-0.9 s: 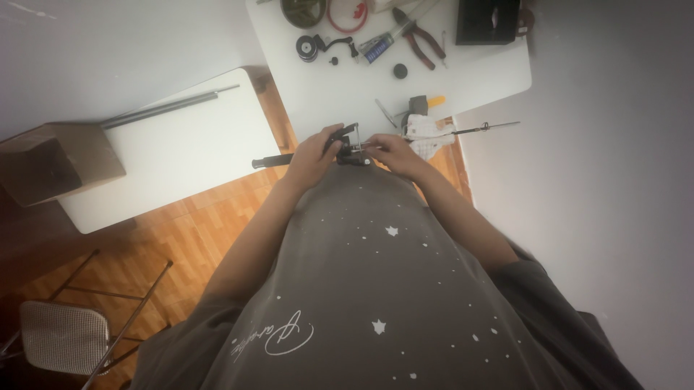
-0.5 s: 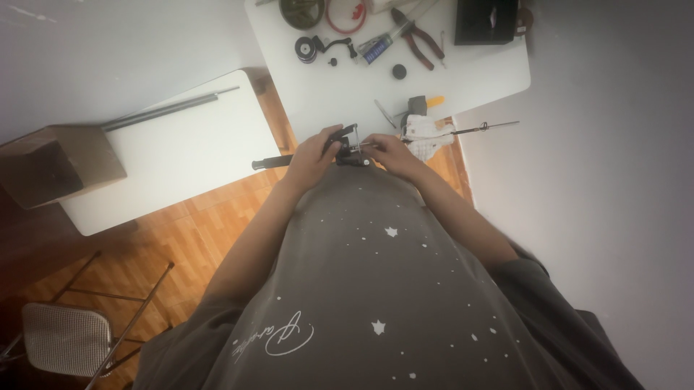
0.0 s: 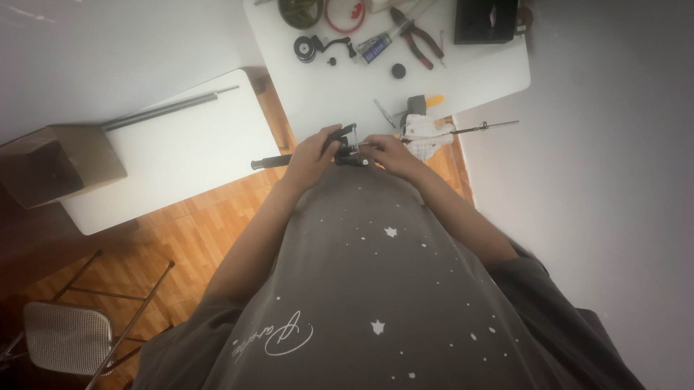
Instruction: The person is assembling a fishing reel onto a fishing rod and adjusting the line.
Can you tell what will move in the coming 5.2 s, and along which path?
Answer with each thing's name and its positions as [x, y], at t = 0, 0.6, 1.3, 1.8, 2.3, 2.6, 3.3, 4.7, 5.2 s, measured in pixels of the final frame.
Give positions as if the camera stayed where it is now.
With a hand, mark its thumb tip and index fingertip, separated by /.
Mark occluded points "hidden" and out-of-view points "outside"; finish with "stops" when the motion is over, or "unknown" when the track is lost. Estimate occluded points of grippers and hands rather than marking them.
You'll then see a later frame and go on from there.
right hand: [362, 149]/[361, 151] [360, 148]/[360, 154] [361, 149]/[360, 156] [361, 148]/[363, 158] [362, 150]/[362, 162] [361, 150]/[361, 160] [360, 149]/[359, 156] [360, 153]/[364, 159] [364, 156]/[369, 163]

